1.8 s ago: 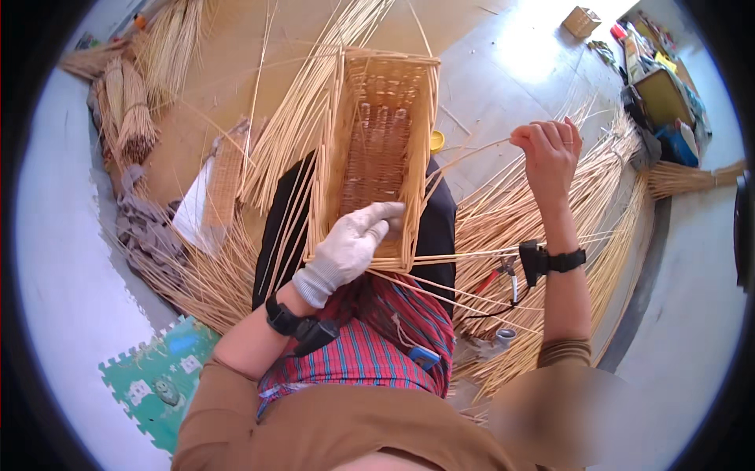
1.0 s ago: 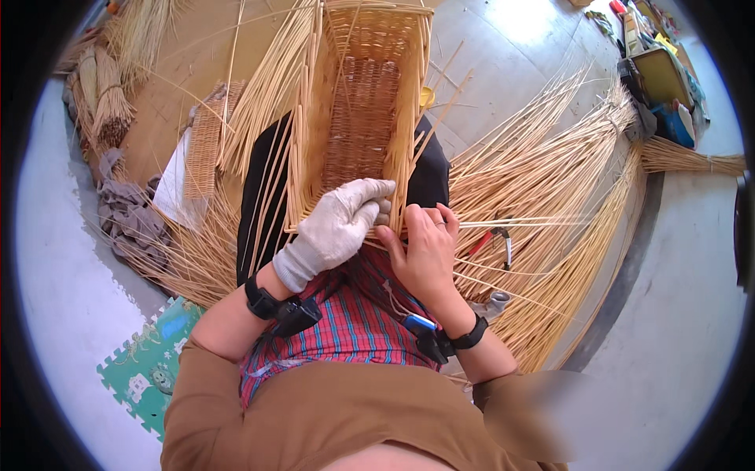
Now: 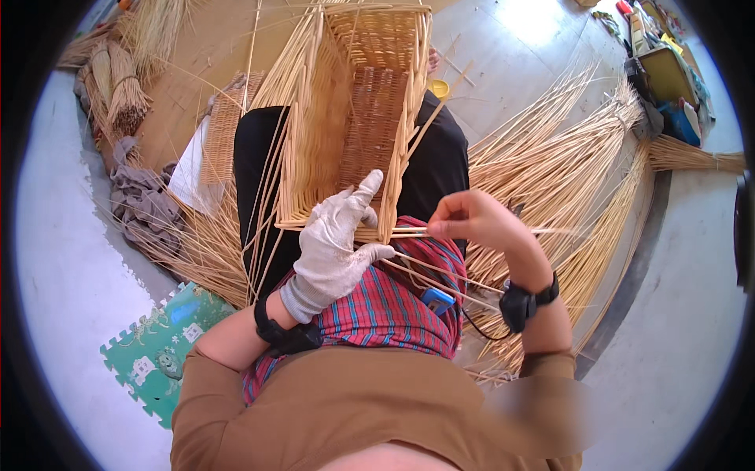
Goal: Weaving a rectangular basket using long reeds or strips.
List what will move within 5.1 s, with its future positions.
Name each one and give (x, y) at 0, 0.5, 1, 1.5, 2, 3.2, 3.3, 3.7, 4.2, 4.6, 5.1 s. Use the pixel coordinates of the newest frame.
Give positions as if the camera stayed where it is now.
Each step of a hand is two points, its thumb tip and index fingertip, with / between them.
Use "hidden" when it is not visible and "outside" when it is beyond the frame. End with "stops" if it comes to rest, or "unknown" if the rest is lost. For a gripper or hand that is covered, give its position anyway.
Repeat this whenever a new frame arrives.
rectangular wicker basket: (357, 121) (364, 126) (369, 129) (377, 120) (382, 127) (367, 130) (368, 128) (369, 127) (373, 128) (365, 130) (365, 128)
left hand: (391, 259)/(377, 177) (393, 264)/(380, 180) (397, 226)/(382, 158) (445, 163)/(420, 93) (429, 168)/(423, 111) (421, 168)/(405, 121) (425, 166)/(407, 116) (431, 122)/(426, 123) (436, 145)/(434, 133) (437, 152)/(440, 127) (437, 156)/(452, 125)
right hand: (429, 229)/(432, 231) (474, 151)/(463, 158) (429, 84)/(439, 95) (438, 141)/(456, 144) (391, 218)/(412, 213) (438, 120)/(467, 110) (429, 118)/(459, 114) (443, 135)/(442, 115) (448, 130)/(430, 110) unknown

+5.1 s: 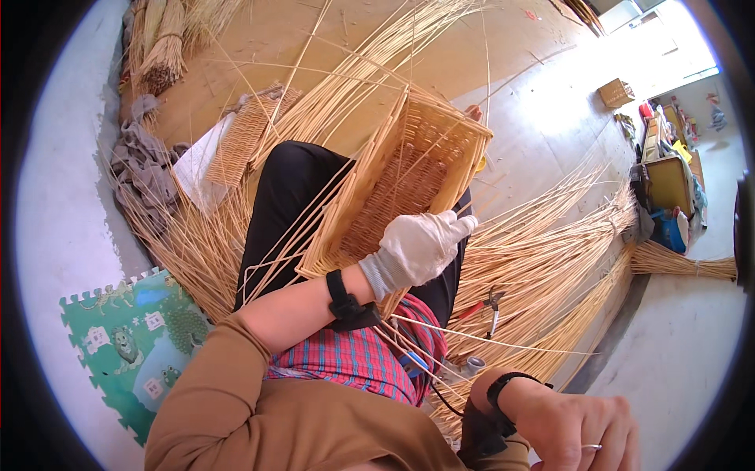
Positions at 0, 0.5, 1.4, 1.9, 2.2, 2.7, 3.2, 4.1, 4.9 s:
left hand: (450, 244)/(473, 221) (453, 226)/(463, 221) (420, 215)/(417, 215) (429, 213)/(420, 214) (444, 211)/(432, 218) (443, 222)/(432, 211) (436, 256)/(427, 228) (453, 224)/(443, 199) (458, 211)/(451, 206)
right hand: outside (466, 237)/(471, 235) (415, 222)/(433, 207) (428, 221)/(438, 206) (441, 223)/(446, 200) (379, 281)/(401, 281) (466, 227)/(457, 230) (460, 199)/(470, 171) (463, 221)/(473, 231)

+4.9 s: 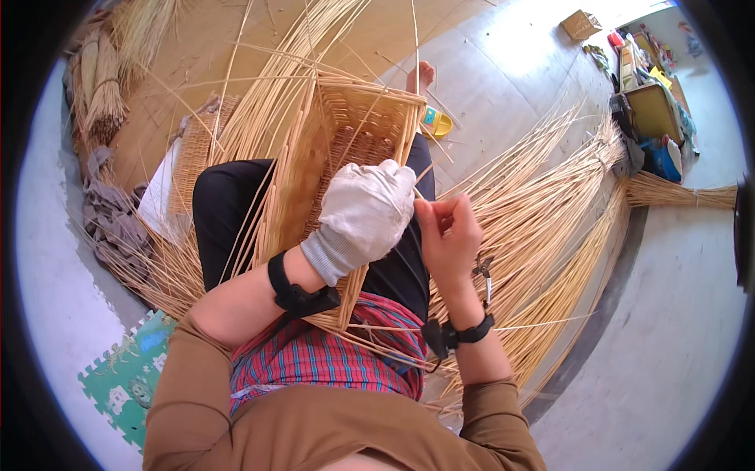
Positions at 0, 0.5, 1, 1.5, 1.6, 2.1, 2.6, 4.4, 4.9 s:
left hand: (407, 196)/(398, 191) (379, 176)/(377, 171) (380, 171)/(377, 170) (411, 172)/(402, 173) (412, 166)/(404, 174) (400, 193)/(394, 195) (387, 222)/(371, 215) (373, 284)/(361, 271) (372, 300)/(342, 286)
right hand: (417, 204)/(432, 213) (386, 184)/(401, 165) (376, 179)/(394, 166) (417, 187)/(415, 164) (418, 193)/(413, 160) (411, 166)/(413, 161) (424, 191)/(423, 178) (387, 254)/(390, 250) (334, 222)/(359, 220)

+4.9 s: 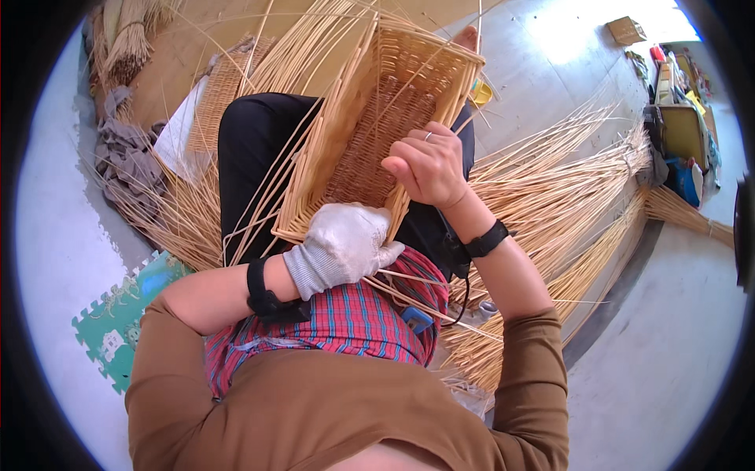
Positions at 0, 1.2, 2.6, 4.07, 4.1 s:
left hand: (403, 252)/(373, 235) (461, 132)/(456, 91) (460, 119)/(457, 83) (438, 98)/(439, 97) (440, 98)/(441, 97)
right hand: (378, 164)/(403, 167) (457, 125)/(473, 136) (471, 114)/(485, 107) (437, 105)/(452, 97) (438, 106)/(453, 97)

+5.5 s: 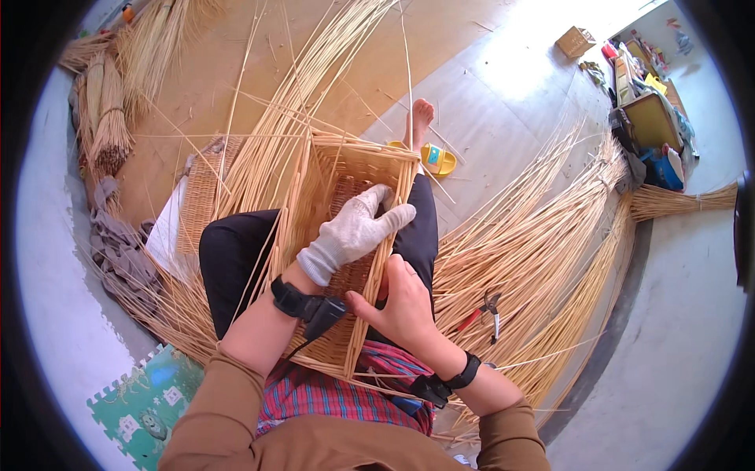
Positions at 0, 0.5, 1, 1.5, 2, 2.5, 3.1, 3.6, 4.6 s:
rectangular wicker basket: (342, 247) (335, 254) (343, 245) (364, 246) (342, 236) (331, 247) (345, 246) (345, 248) (339, 249)
black pointed weaving knife: hidden hidden hidden (384, 359) (399, 367) (418, 376) (441, 224) (419, 211) (409, 198)
left hand: (405, 206)/(407, 201) (386, 202)/(379, 191) (375, 187)/(390, 194) (371, 183)/(385, 188) (356, 171)/(362, 174) (369, 198)/(367, 195) (383, 217)/(373, 205) (393, 212)/(384, 192) (387, 207)/(380, 190)
right hand: (352, 296)/(384, 279) (347, 296)/(378, 280) (364, 278)/(363, 276) (378, 393)/(379, 399) (375, 363)/(376, 359) (425, 363)/(421, 374) (439, 230)/(429, 229) (427, 210)/(419, 209) (428, 191)/(421, 187)

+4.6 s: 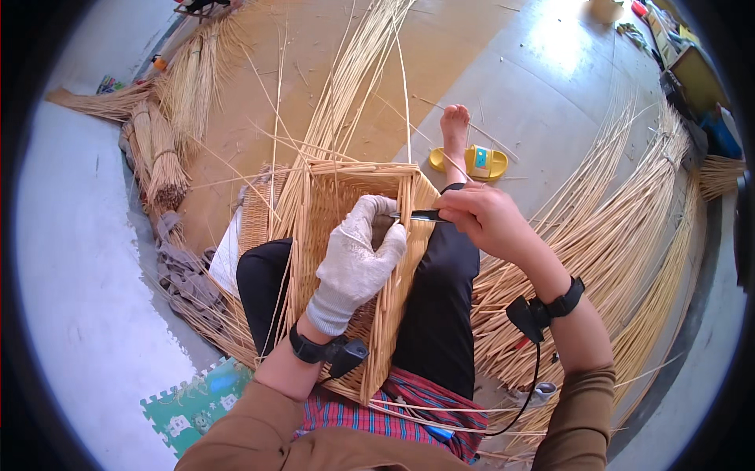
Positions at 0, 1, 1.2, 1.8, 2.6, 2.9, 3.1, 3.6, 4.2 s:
rectangular wicker basket: (354, 277) (359, 277) (357, 276) (360, 275) (357, 276) (362, 274) (360, 277) (375, 277) (378, 280)
black pointed weaving knife: (429, 215) (440, 202) (439, 201) (438, 200) (436, 204) (436, 191) (450, 198) (419, 306) (459, 271)
left hand: (402, 228)/(396, 211) (393, 224)/(385, 229) (400, 220)/(393, 227) (398, 224)/(389, 226) (400, 221)/(410, 214) (406, 228)/(413, 215) (411, 221)/(415, 223) (438, 262)/(432, 230) (417, 236)/(440, 214)
right hand: (454, 204)/(446, 200) (455, 202)/(450, 198) (454, 201)/(449, 197) (446, 201)/(442, 196) (441, 204)/(438, 195) (452, 184)/(447, 177) (466, 200)/(467, 197) (383, 320)/(421, 306) (455, 284)/(451, 285)

